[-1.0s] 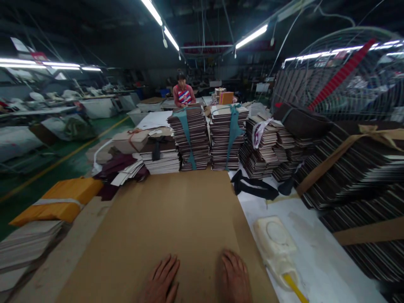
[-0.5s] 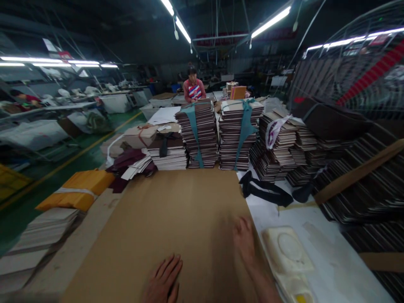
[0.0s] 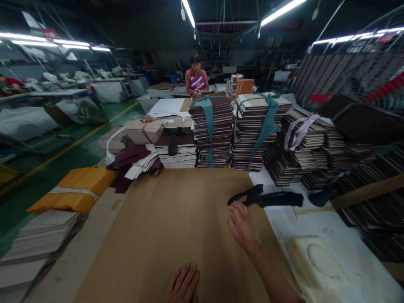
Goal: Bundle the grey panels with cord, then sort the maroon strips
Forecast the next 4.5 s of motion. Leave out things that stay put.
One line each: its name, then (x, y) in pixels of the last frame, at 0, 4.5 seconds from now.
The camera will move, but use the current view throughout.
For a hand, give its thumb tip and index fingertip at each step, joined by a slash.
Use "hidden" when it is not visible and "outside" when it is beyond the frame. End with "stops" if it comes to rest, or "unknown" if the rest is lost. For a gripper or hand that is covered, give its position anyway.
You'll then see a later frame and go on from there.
black fabric tying strip: (264, 198) (200, 184)
left hand: (188, 290)/(201, 272) (162, 192)/(155, 184)
right hand: (231, 214)/(229, 209) (284, 179)/(291, 174)

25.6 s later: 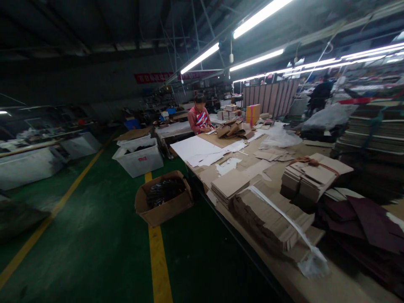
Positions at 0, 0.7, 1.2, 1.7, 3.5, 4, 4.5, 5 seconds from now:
loose stack of grey panels: (230, 185) (230, 185) (230, 185) (229, 185) (226, 181) stops

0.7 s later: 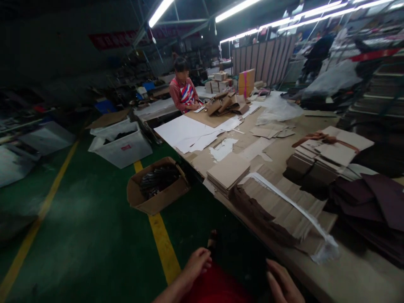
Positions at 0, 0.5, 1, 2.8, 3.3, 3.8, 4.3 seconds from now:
loose stack of grey panels: (229, 173) (229, 173) (227, 174) (223, 169) (220, 168) (222, 170) (223, 169)
left hand: (213, 250)/(211, 256) (199, 169)/(201, 174) (220, 163)/(221, 166) (217, 162)/(218, 165) (215, 161)/(215, 164) (216, 163)/(217, 164) (220, 163)/(220, 163)
right hand: (272, 278)/(267, 265) (227, 199)/(230, 201) (229, 192)/(226, 197) (232, 177)/(223, 181) (231, 177)/(229, 181) unknown

